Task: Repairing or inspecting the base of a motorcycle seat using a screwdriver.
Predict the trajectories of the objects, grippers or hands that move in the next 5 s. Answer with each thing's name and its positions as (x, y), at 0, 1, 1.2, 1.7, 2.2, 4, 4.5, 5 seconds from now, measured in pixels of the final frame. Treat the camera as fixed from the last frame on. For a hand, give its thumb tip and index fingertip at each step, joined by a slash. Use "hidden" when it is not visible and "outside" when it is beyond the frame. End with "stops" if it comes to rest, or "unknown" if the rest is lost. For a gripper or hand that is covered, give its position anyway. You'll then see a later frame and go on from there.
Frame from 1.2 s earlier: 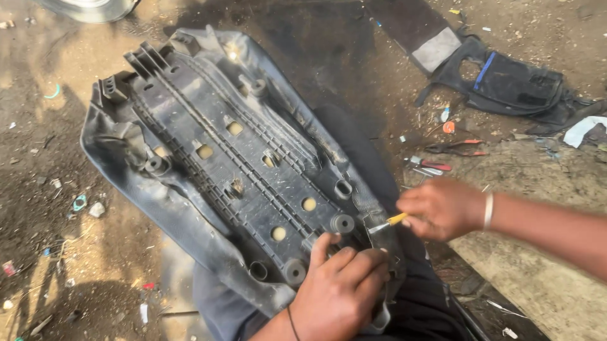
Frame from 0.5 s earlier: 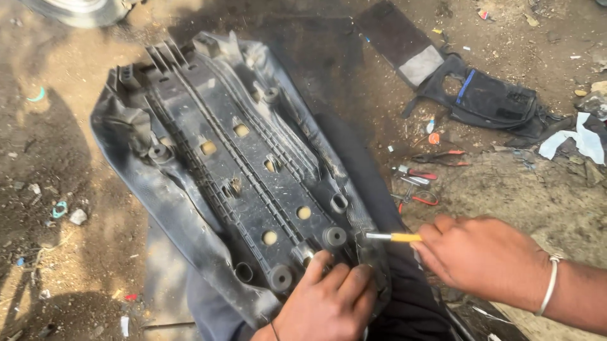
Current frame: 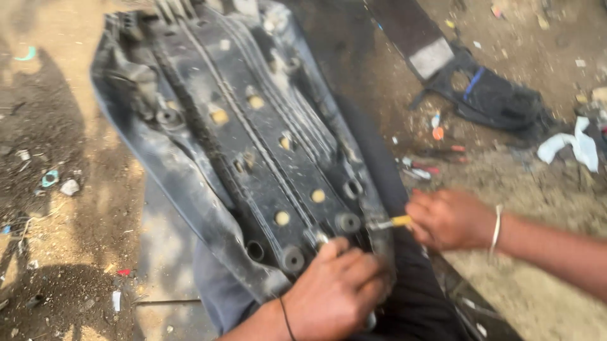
screwdriver with yellow shaft and dark handle: (406, 220) (394, 197) (394, 199) (395, 199) (385, 200) (359, 268) (383, 268) (416, 264)
left hand: (372, 300)/(383, 281) (369, 317)/(368, 302) (366, 319)/(369, 302) (361, 305)/(367, 287) (349, 316)/(353, 302) unknown
right hand: (414, 226)/(420, 220) (404, 203)/(419, 192) (404, 206)/(413, 196) (404, 209)/(415, 205) (394, 207)/(404, 205) (365, 277)/(371, 265) (388, 271)/(414, 265) (449, 287)/(407, 265)

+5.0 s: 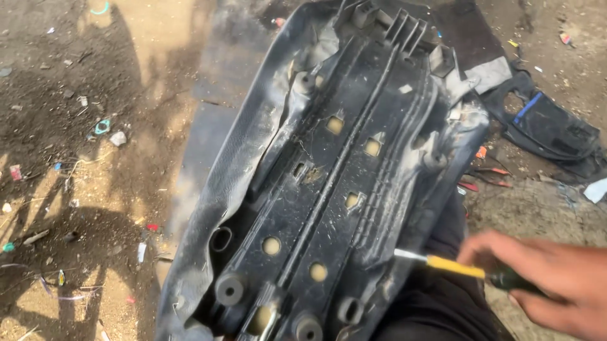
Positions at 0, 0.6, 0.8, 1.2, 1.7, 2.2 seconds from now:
black motorcycle seat: hidden (341, 186) (346, 181) (356, 179) stops
screwdriver with yellow shaft and dark handle: (474, 272) (470, 283) (469, 273) (453, 281) (454, 278) (465, 266)
right hand: (508, 301)/(464, 271) (534, 297)/(486, 278) (541, 287)/(485, 268) (512, 322)/(464, 288) (492, 309)/(469, 287) (522, 289)/(478, 271)

